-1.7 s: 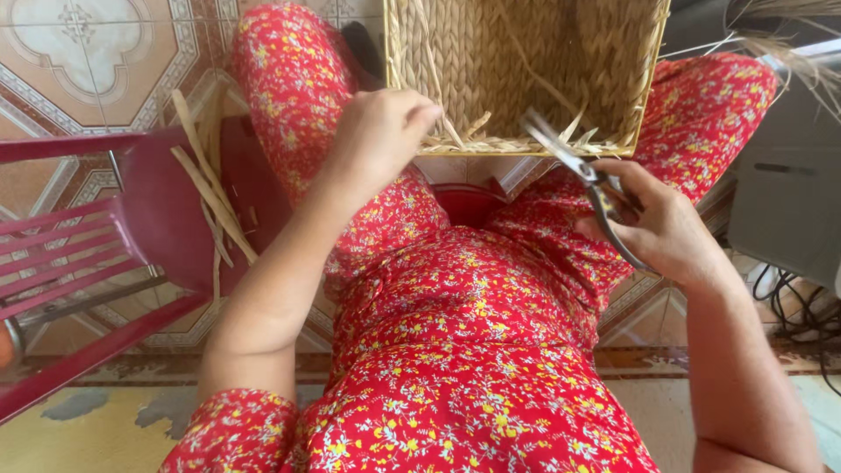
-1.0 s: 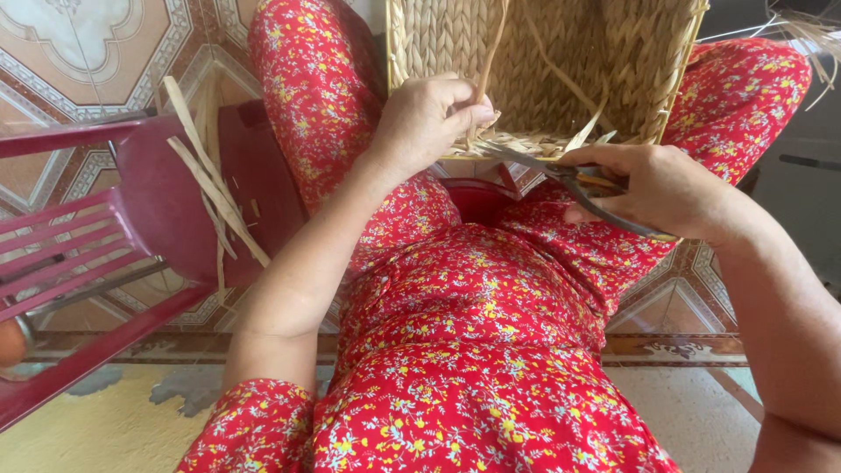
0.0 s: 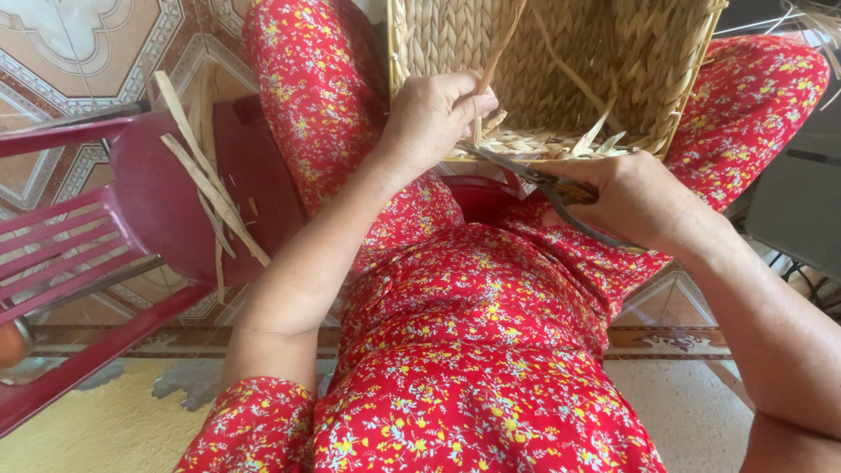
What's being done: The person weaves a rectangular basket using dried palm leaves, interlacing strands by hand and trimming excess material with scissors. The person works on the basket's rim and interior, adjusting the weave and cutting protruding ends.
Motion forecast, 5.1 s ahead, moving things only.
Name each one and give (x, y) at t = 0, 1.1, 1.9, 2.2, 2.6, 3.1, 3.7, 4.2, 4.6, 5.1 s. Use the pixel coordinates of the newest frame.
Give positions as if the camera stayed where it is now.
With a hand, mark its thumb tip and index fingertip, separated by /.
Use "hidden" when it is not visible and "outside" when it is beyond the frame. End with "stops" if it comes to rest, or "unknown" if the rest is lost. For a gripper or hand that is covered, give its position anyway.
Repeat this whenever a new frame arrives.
woven rectangular basket: (547, 68) (547, 68) (547, 68) (547, 68) (547, 68) (547, 68) (511, 57) (517, 67) (547, 69) (553, 41)
black-handled metal scissors: (545, 181) (582, 180) (551, 184) (561, 180) (538, 174) (516, 175) (583, 167) (655, 165) (733, 110) (706, 85)
long pale palm strand: (501, 50) (547, 64) (502, 39) (590, 141) (594, 132) (528, 26) (126, 118) (25, 159) hidden hidden
left hand: (493, 100)/(492, 94) (494, 139)/(481, 129) (480, 99)/(473, 103) (440, 133)/(441, 131) (439, 128)/(441, 128) (455, 90)/(460, 86) (159, 111)/(158, 93) (125, 171)/(134, 153) (358, 52)/(324, 2) (402, 29)/outside
right hand: (545, 216)/(530, 162) (574, 240)/(591, 167) (552, 224)/(556, 170) (566, 240)/(568, 166) (534, 229)/(538, 167) (525, 213)/(513, 158) (575, 200)/(576, 155) (618, 191)/(646, 152) (681, 136)/(738, 108) (662, 124)/(713, 89)

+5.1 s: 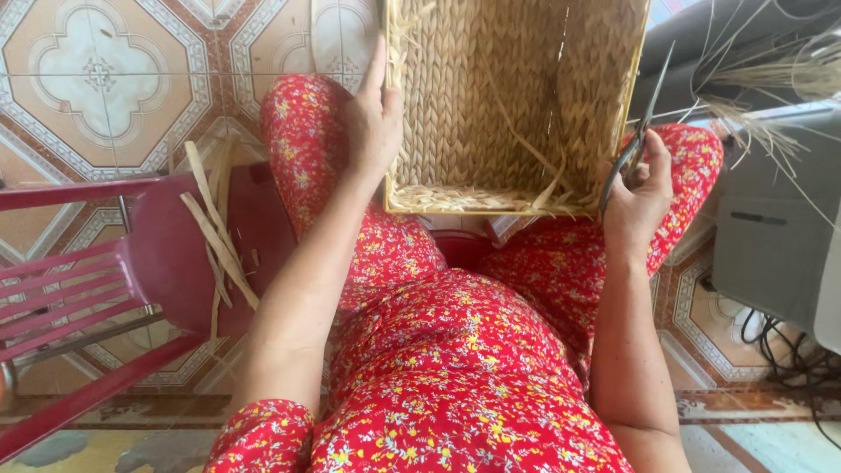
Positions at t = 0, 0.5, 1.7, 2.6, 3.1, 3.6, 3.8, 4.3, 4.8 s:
woven rectangular basket: (513, 95) (500, 81) (666, 130) (766, 81) (754, 67) (670, 11) (631, 23) (664, 15) (675, 28)
black-handled metal scissors: (641, 131) (636, 85) hidden outside outside outside outside outside outside
red plastic stool: (460, 247) (460, 247) (460, 247) (460, 247) (460, 247) hidden hidden hidden (430, 187)
left hand: (392, 88)/(377, 38) (393, 108)/(368, 55) (437, 119)/(438, 88) (441, 22)/(436, 26) (426, 54)/(427, 65) (476, 136)/(465, 115) (489, 200)/(482, 184) (483, 220)/(484, 215) (468, 166)/(467, 150)
right hand: (611, 163)/(647, 134) (597, 122)/(646, 80) (800, 222)/outside (839, 230)/outside (827, 208)/outside (803, 107)/outside (775, 100)/outside (776, 117)/outside (795, 133)/outside

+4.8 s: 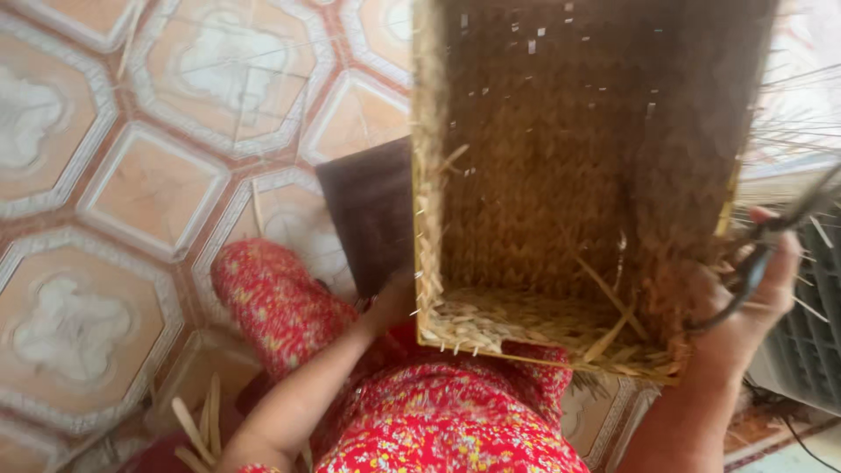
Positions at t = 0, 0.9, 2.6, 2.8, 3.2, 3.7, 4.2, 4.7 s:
woven rectangular basket: (578, 177) (583, 138) (409, 227) (407, 236) stops
black-handled metal scissors: (770, 234) (756, 267) (552, 171) (659, 210) (568, 332) (528, 322) (611, 312) (576, 299)
red plastic stool: (399, 344) (423, 323) stops
bent flat palm strand: (606, 339) (606, 339) (606, 339) (606, 339) (487, 256) (500, 231) (456, 205) (418, 183)
long tan palm strand: (608, 293) (608, 293) (608, 293) (608, 293) (608, 293) (608, 293) (608, 293) (483, 242)
left hand: (430, 290)/(425, 272) (252, 125)/(231, 128) (255, 173)/(242, 158) (250, 227)/(230, 206) (478, 282)/(465, 281) (483, 297)/(480, 290) (324, 249)/(341, 246) (467, 227)/(463, 239)
right hand: (704, 257)/(758, 217) (689, 251)/(721, 222) (542, 175)/(569, 126) (622, 212)/(648, 167) (587, 377)/(572, 317) (556, 356)/(528, 310) (621, 374)/(606, 304) (591, 355)/(604, 302)

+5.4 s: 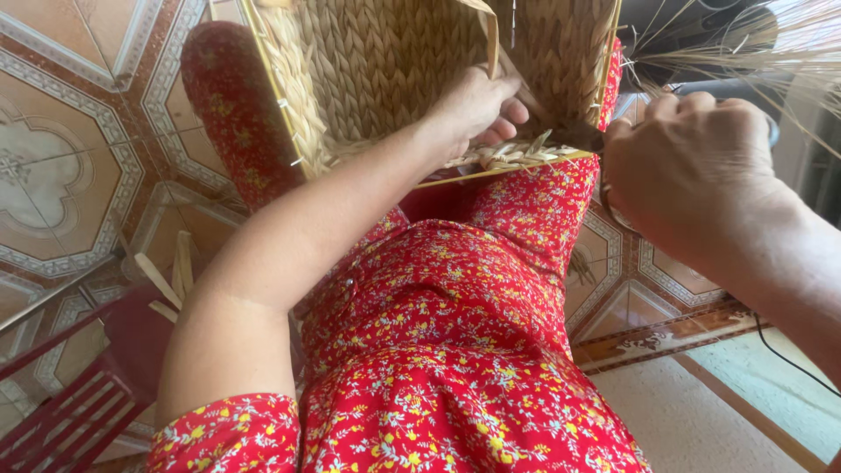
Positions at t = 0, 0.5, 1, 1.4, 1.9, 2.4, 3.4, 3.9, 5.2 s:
black-handled metal scissors: (594, 139) (577, 121) (602, 163) (591, 153) (651, 197) (642, 206) (625, 185) (628, 194) (622, 195)
bent flat palm strand: (489, 24) (410, 14) hidden hidden hidden hidden hidden hidden hidden
long tan palm strand: (519, 87) (461, 43) outside (101, 280) hidden hidden hidden hidden hidden
left hand: (512, 75)/(514, 86) (436, 9)/(455, 10) outside (59, 328)/(78, 294) (277, 159)/(284, 153) (560, 170)/(552, 160) (558, 147)/(540, 137) unknown
right hand: (641, 169)/(661, 143) (610, 169)/(606, 124) (602, 198)/(606, 154) (592, 200)/(600, 156) (656, 259)/(657, 182) (653, 262)/(651, 196) (625, 245)/(645, 180) (637, 252)/(643, 188) (626, 250)/(646, 206)

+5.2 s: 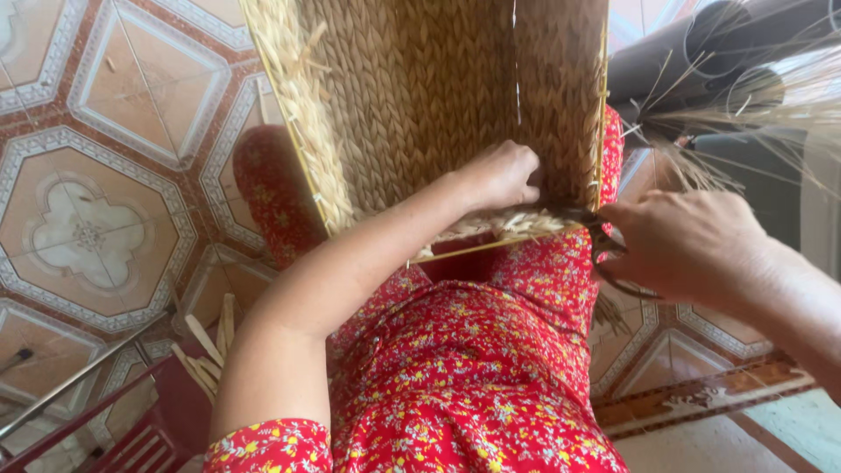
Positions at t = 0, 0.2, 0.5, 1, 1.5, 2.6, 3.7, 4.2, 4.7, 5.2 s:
black-handled metal scissors: (594, 219) (592, 218) (597, 212) (577, 205) (581, 216) (588, 219) (554, 208) (569, 218) (562, 212) (551, 212)
left hand: (530, 199)/(518, 185) (528, 196)/(521, 180) (520, 192)/(510, 179) (525, 196)/(520, 184) (500, 148)/(505, 152) (502, 150)/(500, 147) (455, 131)/(465, 121) (482, 200)/(485, 195) stops
right hand: (600, 267)/(617, 229) (601, 262)/(615, 227) (600, 268)/(613, 219) (588, 251)/(590, 211) (601, 258)/(605, 210) (597, 264)/(594, 209) (571, 249)/(561, 200) (594, 254)/(573, 206) (584, 245)/(562, 201) (570, 236)/(550, 205)

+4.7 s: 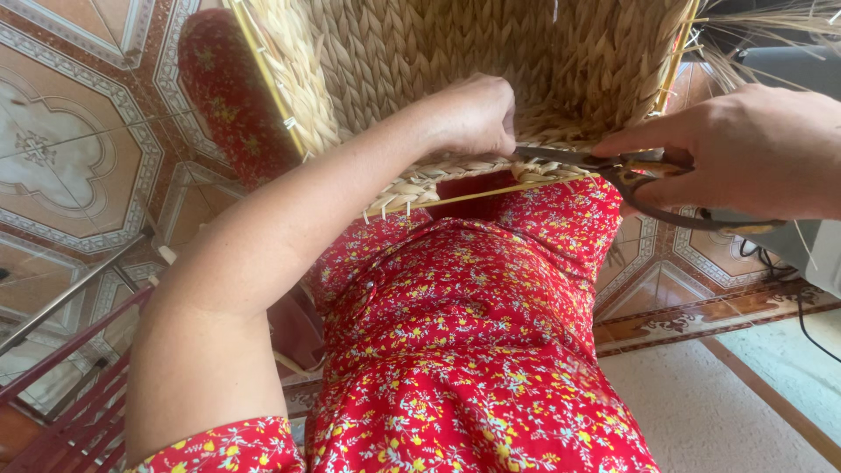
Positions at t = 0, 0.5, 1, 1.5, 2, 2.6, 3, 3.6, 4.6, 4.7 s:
woven rectangular basket: (470, 76) (470, 76) (470, 76) (470, 76) (470, 76) (470, 76) (470, 76) (496, 31) (453, 15) (439, 20)
black-handled metal scissors: (607, 166) (595, 166) (607, 159) (502, 152) (488, 159) (484, 146) (507, 137) (676, 78) (602, 69) (596, 68)
left hand: (506, 149)/(504, 141) (505, 147)/(503, 141) (448, 120)/(464, 119) (426, 109)/(424, 124) (426, 121)/(420, 130) (426, 111)/(424, 117) (390, 2)/outside outside (227, 5)/outside outside
right hand: (631, 209)/(607, 150) (617, 198)/(592, 155) (599, 219)/(585, 141) (510, 197)/(500, 137) (501, 190)/(484, 145) (492, 189)/(478, 133) (522, 175)/(508, 115) (630, 122)/(644, 87) (569, 99)/(589, 63) (563, 105)/(585, 62)

